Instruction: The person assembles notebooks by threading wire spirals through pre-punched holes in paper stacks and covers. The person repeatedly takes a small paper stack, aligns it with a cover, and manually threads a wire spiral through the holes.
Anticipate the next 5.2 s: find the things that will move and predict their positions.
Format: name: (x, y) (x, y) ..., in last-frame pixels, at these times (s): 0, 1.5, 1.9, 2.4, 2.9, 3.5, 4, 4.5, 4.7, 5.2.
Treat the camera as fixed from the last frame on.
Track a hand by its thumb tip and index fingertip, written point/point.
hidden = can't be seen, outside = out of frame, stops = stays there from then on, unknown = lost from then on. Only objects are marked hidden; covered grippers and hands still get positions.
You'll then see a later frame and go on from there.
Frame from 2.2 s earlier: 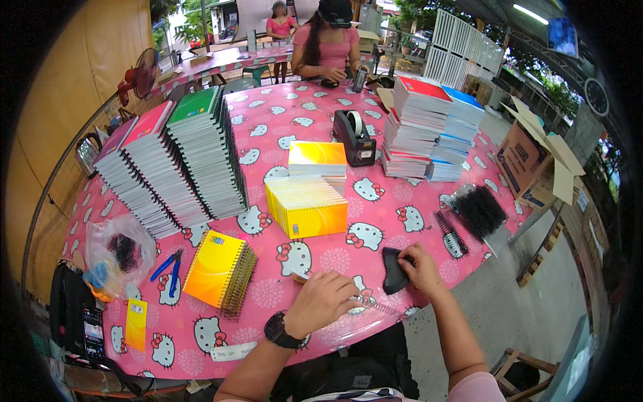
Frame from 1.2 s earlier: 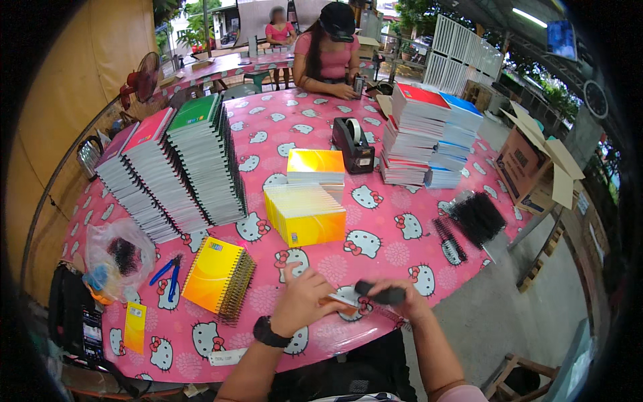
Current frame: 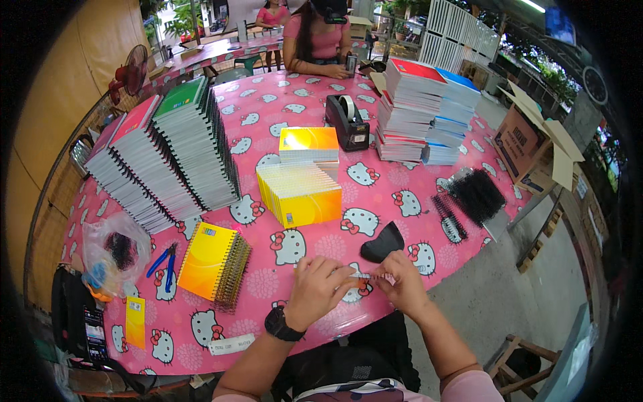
black rubber pad: (383, 243) (377, 245) (378, 251) (366, 266) (360, 260) (342, 257) (368, 247) (355, 241) stops
small yellow notebook: (337, 274) (330, 277) (333, 278) (336, 281) (335, 274) (340, 275) (347, 274) (325, 282) (324, 287) (285, 288)
black wire spiral: (376, 276) (384, 292) (381, 290) (366, 287) (356, 278) (355, 277) (345, 264) (329, 278) (332, 280) (310, 283)
left hand: (351, 284)/(352, 273) (357, 293)/(358, 278) (346, 286)/(342, 277) (341, 286)/(337, 275) (335, 276)/(318, 248) (336, 278)/(320, 263) (342, 271)/(324, 256) (327, 281)/(317, 278) (326, 287)/(315, 283) (289, 303)/(241, 263)
right hand: (373, 276)/(375, 268) (375, 267)/(383, 239) (376, 266)/(381, 244) (368, 277)/(365, 263) (370, 269)/(360, 260) (349, 263)/(342, 254) (355, 260)/(360, 227) (323, 286)/(326, 271) (323, 288)/(325, 271) (294, 243)/(293, 233)

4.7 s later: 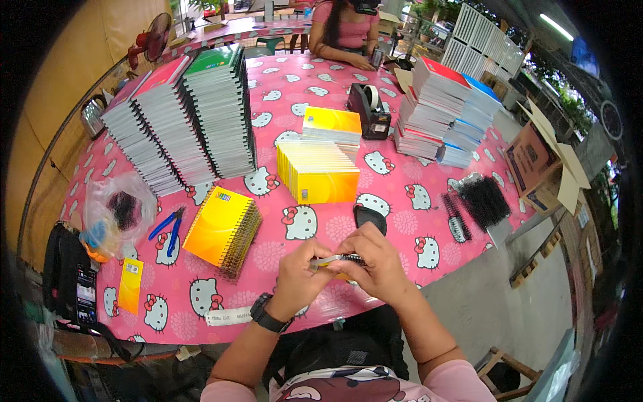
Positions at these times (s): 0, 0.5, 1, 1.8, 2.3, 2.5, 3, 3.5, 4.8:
small yellow notebook: (337, 264) (299, 260) (207, 216) (219, 222) stops
small yellow notebook: (329, 188) (329, 188) (329, 188) (329, 188) (329, 188) (329, 188) (333, 187) (327, 186) (341, 253)
black wire spiral: (347, 257) (327, 256) (186, 206) (200, 208) (197, 208) (197, 206) (195, 214) stops
black wire spiral: hidden hidden hidden hidden hidden hidden hidden (457, 224) (392, 256)
left hand: (337, 266)/(327, 260) (299, 276)/(256, 230) (192, 232)/(169, 214) (185, 227)/(191, 213) (176, 232)/(189, 215) (179, 229)/(187, 212) (338, 201)/(340, 186) (323, 190)/(328, 180) (340, 251)/(345, 244)
right hand: (335, 265)/(341, 248) (316, 214)/(315, 205) (231, 175)/(228, 145) (246, 187)/(245, 193) (248, 188)/(246, 194) (247, 187)/(247, 188) (369, 240)/(373, 223) (455, 233)/(457, 228) (381, 261)/(378, 250)

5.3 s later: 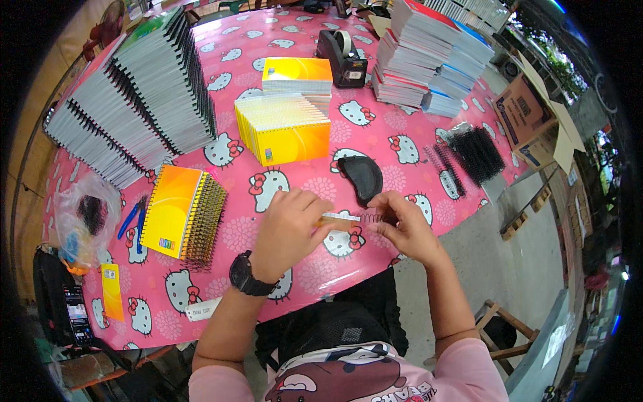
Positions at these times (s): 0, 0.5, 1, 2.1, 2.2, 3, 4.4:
black rubber pad: (362, 178) (362, 178) (351, 181) (352, 214) (356, 211) (331, 211) hidden
small yellow notebook: (323, 219) (318, 218) (310, 219) (320, 221) (320, 226) (324, 228) (223, 224)
black wire spiral: (380, 218) (372, 221) (380, 232) (363, 240) (359, 238) (342, 232) (257, 212)
left hand: (327, 224)/(330, 211) (342, 226)/(340, 213) (348, 238)/(346, 219) (315, 223)/(299, 198) (314, 228)/(299, 205) (318, 231)/(300, 212) (211, 249)/(190, 221)
right hand: (369, 226)/(369, 200) (363, 225)/(359, 196) (360, 211)/(348, 172) (377, 215)/(349, 210) (377, 218)/(350, 209) (333, 219)/(325, 204) (231, 165)/(230, 156)

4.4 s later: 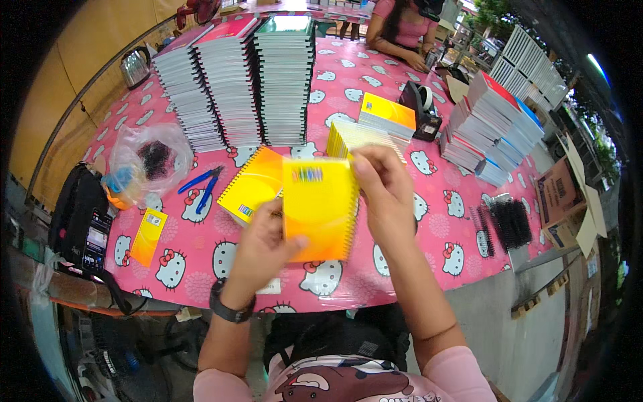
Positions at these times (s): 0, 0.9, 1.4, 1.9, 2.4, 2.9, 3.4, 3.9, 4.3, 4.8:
black rubber pad: hidden hidden hidden (401, 224) (401, 224) (401, 224) (401, 224) (401, 224) (394, 228) (397, 239)
small yellow notebook: (318, 209) (256, 185) stops
small yellow notebook: hidden (368, 169) (349, 201) (357, 237) (358, 226) (350, 226) (349, 227) (349, 232) (352, 234) (355, 241)
black wire spiral: (353, 209) (276, 195) stops
black wire spiral: hidden hidden hidden hidden (485, 225) (413, 245) (406, 245) (406, 255) (402, 262) (393, 269)
left hand: (298, 226)/(285, 198) (175, 197)/(183, 179) (338, 207)/(332, 185) (356, 237)/(360, 217) (365, 231)/(374, 224) (371, 239)/(369, 233) (368, 240)/(369, 230) (378, 254)/(382, 239) (381, 258)/(382, 241) (363, 254)/(358, 238)
right hand: (347, 166)/(345, 160) (347, 155)/(346, 141) (367, 205)/(372, 196) (373, 226)/(369, 222) (474, 225)/(476, 223) (404, 251)/(405, 239) (403, 250)/(401, 241) (404, 241)/(401, 223) (389, 252)/(393, 216) (408, 251)/(393, 242)

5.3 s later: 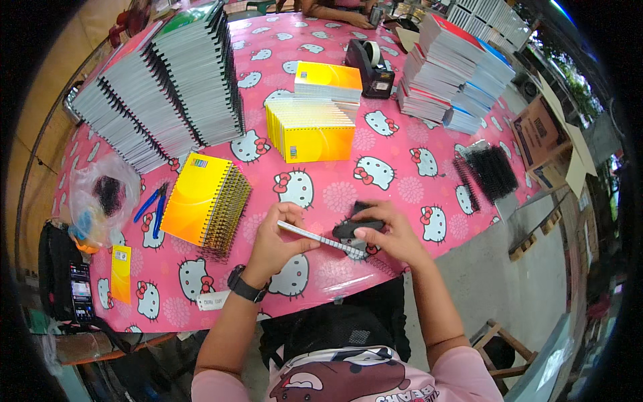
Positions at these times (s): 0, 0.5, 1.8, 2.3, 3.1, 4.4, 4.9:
black rubber pad: (357, 224) (343, 211) (334, 190) (334, 190) (334, 190) (334, 190) (369, 170)
small yellow notebook: (320, 239) (324, 238) (320, 239) (311, 252) (274, 269) (197, 196) (195, 198)
black wire spiral: (360, 254) (353, 242) (321, 227) (315, 235) (296, 261) (174, 183) (173, 189)
left hand: (317, 242)/(296, 210) (323, 238)/(303, 224) (325, 233)/(310, 220) (312, 240)/(303, 230) (289, 248)/(279, 241) (167, 205)/(174, 188) (311, 175)/(315, 158)
right hand: (377, 237)/(359, 228) (354, 217)/(342, 210) (318, 238)/(319, 213) (320, 239)/(315, 216) (295, 256)/(294, 238) (224, 157)/(229, 148) (360, 191)/(363, 177)

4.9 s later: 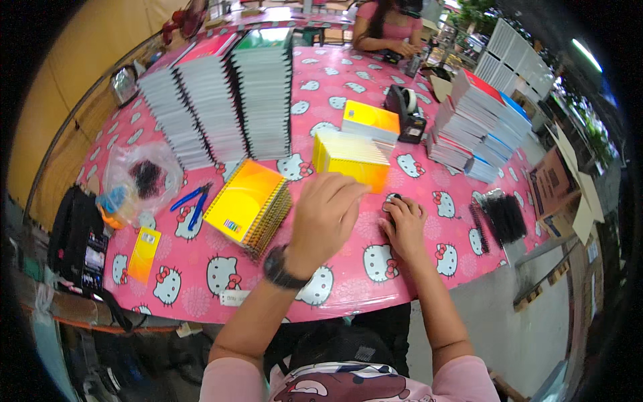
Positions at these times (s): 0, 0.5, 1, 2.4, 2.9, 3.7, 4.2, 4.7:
black rubber pad: (393, 204) (398, 217) (398, 217) (398, 217) (398, 217) (392, 221) (397, 260) (386, 241)
small yellow notebook: (357, 175) (355, 171) (354, 230) (359, 244) (359, 244) (350, 245) (354, 249) (350, 241)
black wire spiral: hidden hidden hidden (409, 253) (402, 255) (400, 273) (393, 276) (379, 263)
left hand: (349, 199)/(355, 184) (352, 168)/(355, 160) (347, 231)/(360, 222) (360, 247)/(365, 241) (363, 249)/(368, 243) (378, 268)/(380, 254) (364, 263)/(355, 246) (358, 242)/(345, 208)
right hand: (382, 223)/(386, 210) (442, 262)/(446, 253) (357, 261)/(383, 227) (398, 256)/(396, 247) (396, 256)/(390, 249) (388, 246)/(388, 209) (413, 257)/(397, 252) (400, 243)/(395, 239)

